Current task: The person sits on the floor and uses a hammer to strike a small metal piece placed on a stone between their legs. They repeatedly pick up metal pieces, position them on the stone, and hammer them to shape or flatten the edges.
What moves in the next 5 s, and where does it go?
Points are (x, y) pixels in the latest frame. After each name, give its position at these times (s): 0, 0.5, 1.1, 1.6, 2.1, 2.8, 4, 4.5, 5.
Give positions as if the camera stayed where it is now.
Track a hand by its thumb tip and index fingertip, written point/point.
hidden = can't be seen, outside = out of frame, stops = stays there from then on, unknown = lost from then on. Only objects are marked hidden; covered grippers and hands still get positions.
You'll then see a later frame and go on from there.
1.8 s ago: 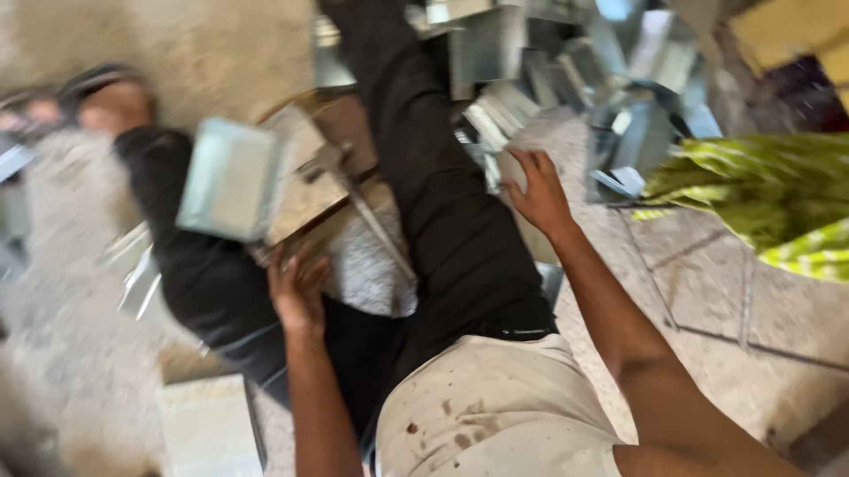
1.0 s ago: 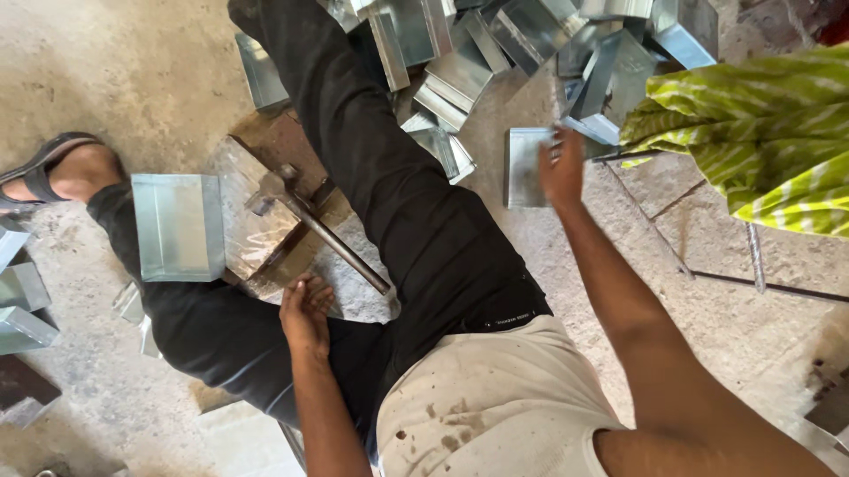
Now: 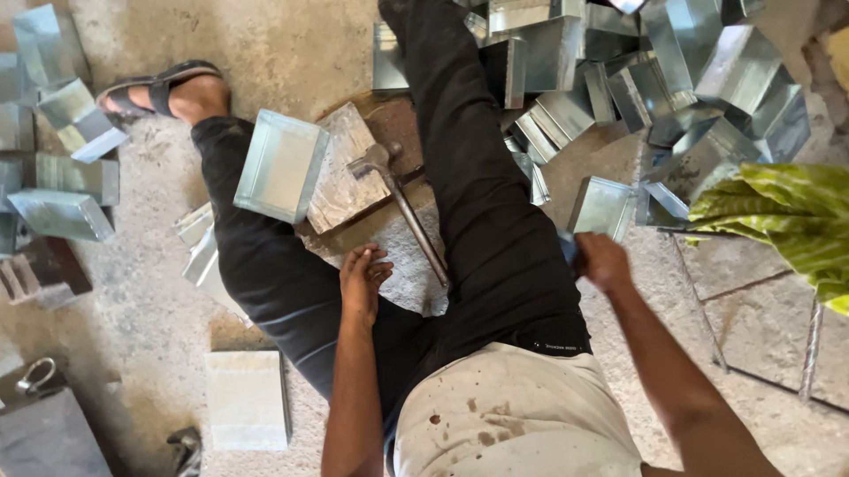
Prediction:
ball-peen hammer: (401, 205) (401, 205) (416, 181) (377, 219) (261, 273) (248, 251) (266, 229) (203, 271) (217, 251)
shallow sheet-metal tray: (281, 166) (276, 157) (319, 177) (331, 160) (330, 152) (309, 199) (323, 135) (340, 124) (337, 134)
folded sheet-metal box: (568, 249) (599, 199) stops
left hand: (369, 252)/(375, 248) (330, 173)/(297, 152) (306, 149)/(273, 126) (338, 182)/(313, 164) (341, 172)/(309, 154) (326, 146)/(321, 141) (343, 164)/(310, 148) (363, 155)/(335, 143) (361, 157)/(330, 143)
right hand: (580, 256)/(576, 238) (478, 141)/(488, 121) (436, 179)/(431, 174) (436, 222)/(435, 169) (385, 230)/(365, 193) (434, 193)/(454, 120) (395, 202)/(383, 148) (356, 202)/(323, 174) (364, 193)/(341, 161)

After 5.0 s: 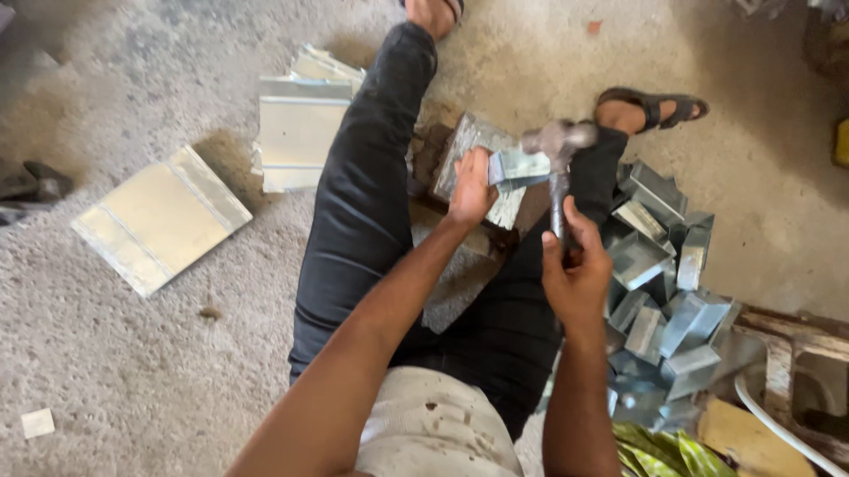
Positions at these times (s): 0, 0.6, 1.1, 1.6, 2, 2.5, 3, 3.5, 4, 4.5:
ball-peen hammer: (558, 186) (579, 208) (571, 209) (640, 206) (553, 207) (506, 249) (514, 252) (539, 258) (535, 283) (542, 204)
shallow sheet-metal tray: (521, 166) (526, 166) (524, 166) (483, 181) (461, 169) (462, 180) (452, 191) (461, 175) (518, 165) (513, 160)
left hand: (488, 185)/(492, 158) (490, 187)/(493, 160) (489, 184)/(492, 157) (508, 176)/(517, 157) (493, 165)/(506, 150) (485, 167)/(491, 152) (504, 190)/(485, 198) (518, 162)/(492, 172) (478, 132)/(473, 161) (480, 132)/(479, 158)
right hand: (549, 231)/(566, 201) (562, 255)/(583, 230) (557, 254)/(577, 228) (600, 254)/(638, 235) (539, 232)/(557, 212) (492, 265)/(519, 241) (501, 259)/(526, 242) (522, 282)/(552, 260) (526, 313)/(550, 282) (540, 243)/(557, 210)

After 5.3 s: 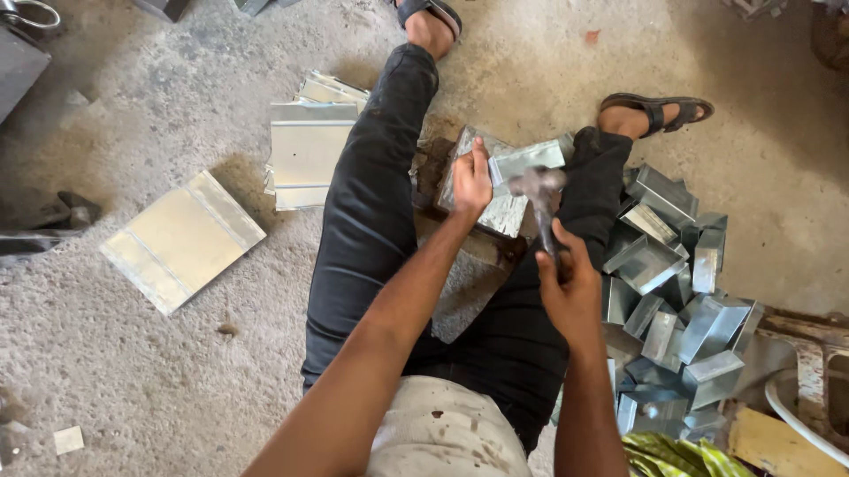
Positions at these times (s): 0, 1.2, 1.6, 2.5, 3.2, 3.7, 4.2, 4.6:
ball-peen hammer: (545, 223) (521, 252) (520, 248) (525, 247) (515, 236) (528, 229) (539, 266) (542, 270)
shallow sheet-metal tray: (527, 164) (457, 169) (467, 164) (552, 170) (552, 181) (550, 180) (513, 172) (491, 192)
left hand: (480, 140)/(484, 171) (425, 164)/(414, 126) (428, 141)/(433, 102) (591, 164)/(575, 168) (588, 158)/(579, 173) (589, 166)/(575, 153) (549, 149)/(568, 150) (483, 168)/(499, 157)
right hand: (538, 258)/(554, 225) (512, 258)/(532, 242) (510, 255)/(529, 241) (512, 260)/(531, 240) (513, 248)/(522, 221) (517, 234)/(529, 217) (526, 276)/(546, 262) (530, 275)/(549, 261)

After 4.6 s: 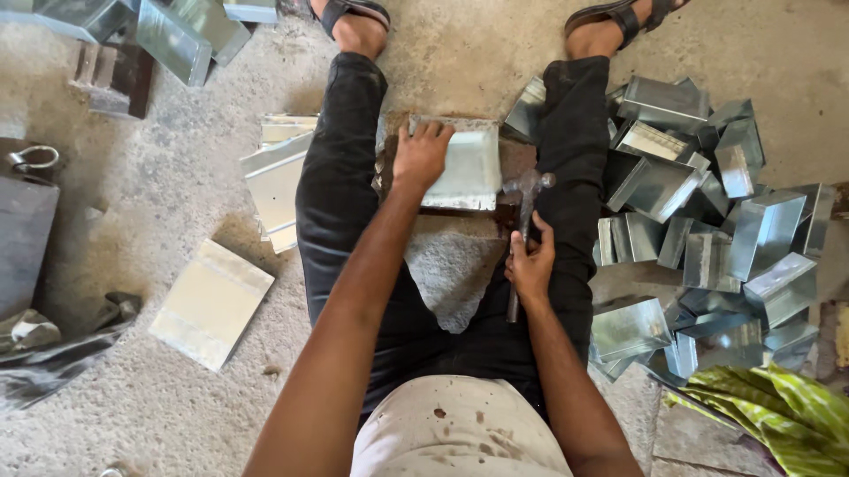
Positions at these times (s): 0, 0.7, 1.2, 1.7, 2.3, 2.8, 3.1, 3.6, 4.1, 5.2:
ball-peen hammer: (524, 225) (495, 185) (506, 224) (524, 167) (534, 198) (479, 147) (471, 160) (478, 185) (520, 183) (512, 207)
shallow sheet-metal tray: (455, 166) (436, 192) (430, 176) (424, 177) (477, 142) (479, 138) (473, 140) (479, 137) (436, 162) (431, 177)
left hand: (437, 145)/(450, 128) (430, 174)/(451, 142) (449, 158)/(463, 138) (454, 158)/(451, 158) (448, 168)/(438, 141) (454, 168)/(443, 145) (455, 167)/(439, 140) (453, 166)/(441, 142) (443, 155)/(444, 142) (446, 149)/(445, 136)
right hand: (513, 235)/(531, 214) (491, 206)/(505, 176) (499, 240)/(510, 214) (515, 202)/(535, 166) (523, 248)/(547, 200) (473, 191)/(484, 154) (475, 201)/(480, 163) (489, 223)/(493, 190) (513, 221)/(529, 186) (505, 218)/(517, 195)

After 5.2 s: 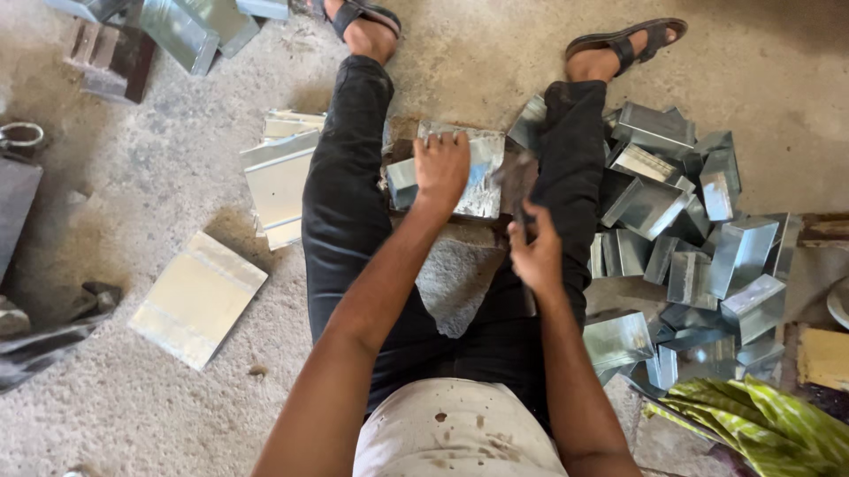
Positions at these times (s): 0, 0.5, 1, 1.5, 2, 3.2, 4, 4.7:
ball-peen hammer: (519, 215) (508, 234) (557, 236) (516, 275) (535, 236) (523, 197) (488, 194) (510, 232)
shallow sheet-metal tray: (438, 179) (436, 150) (439, 184) (442, 183) (446, 180) (486, 158) (486, 157) (425, 162)
left hand: (456, 153)/(455, 140) (474, 184)/(460, 174) (482, 164)/(465, 178) (485, 159)/(467, 176) (487, 157)/(469, 177) (443, 155)/(452, 179) (441, 158)/(447, 177) (459, 173)/(447, 165)
right hand: (511, 225)/(523, 203) (500, 248)/(517, 223) (542, 261)/(566, 232) (511, 291)/(522, 261) (524, 266)/(547, 241) (517, 242)/(532, 205) (490, 222)/(495, 186) (506, 245)/(518, 222)

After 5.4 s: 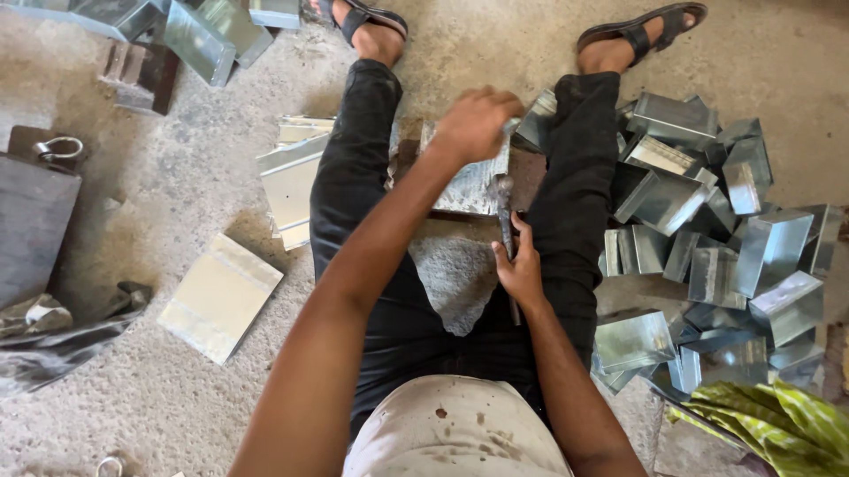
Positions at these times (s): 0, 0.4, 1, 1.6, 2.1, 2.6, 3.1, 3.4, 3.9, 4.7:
ball-peen hammer: (507, 232) (496, 222) (488, 212) (496, 200) (499, 197) (509, 212) (521, 231) (522, 227) (527, 220) (514, 230)
shallow sheet-metal tray: (478, 148) (482, 151) (485, 147) (495, 142) (495, 144) (503, 145) (449, 156) (446, 154) (451, 176) (457, 170)
left hand: (493, 127)/(522, 110) (535, 138)/(525, 131) (530, 123)/(521, 124) (538, 112)/(518, 116) (540, 113)/(516, 120) (518, 151)/(529, 126) (416, 145)/(406, 126) (471, 187)/(456, 177) (481, 152)/(460, 170) (432, 169)/(420, 139)
right hand: (495, 242)/(513, 214) (495, 238)/(504, 212) (486, 219)/(488, 194) (495, 219)/(498, 199) (494, 212)/(498, 195) (503, 212)/(507, 197) (514, 237)/(524, 227) (514, 237)/(526, 225) (521, 245)/(542, 226) (503, 248)/(519, 223)

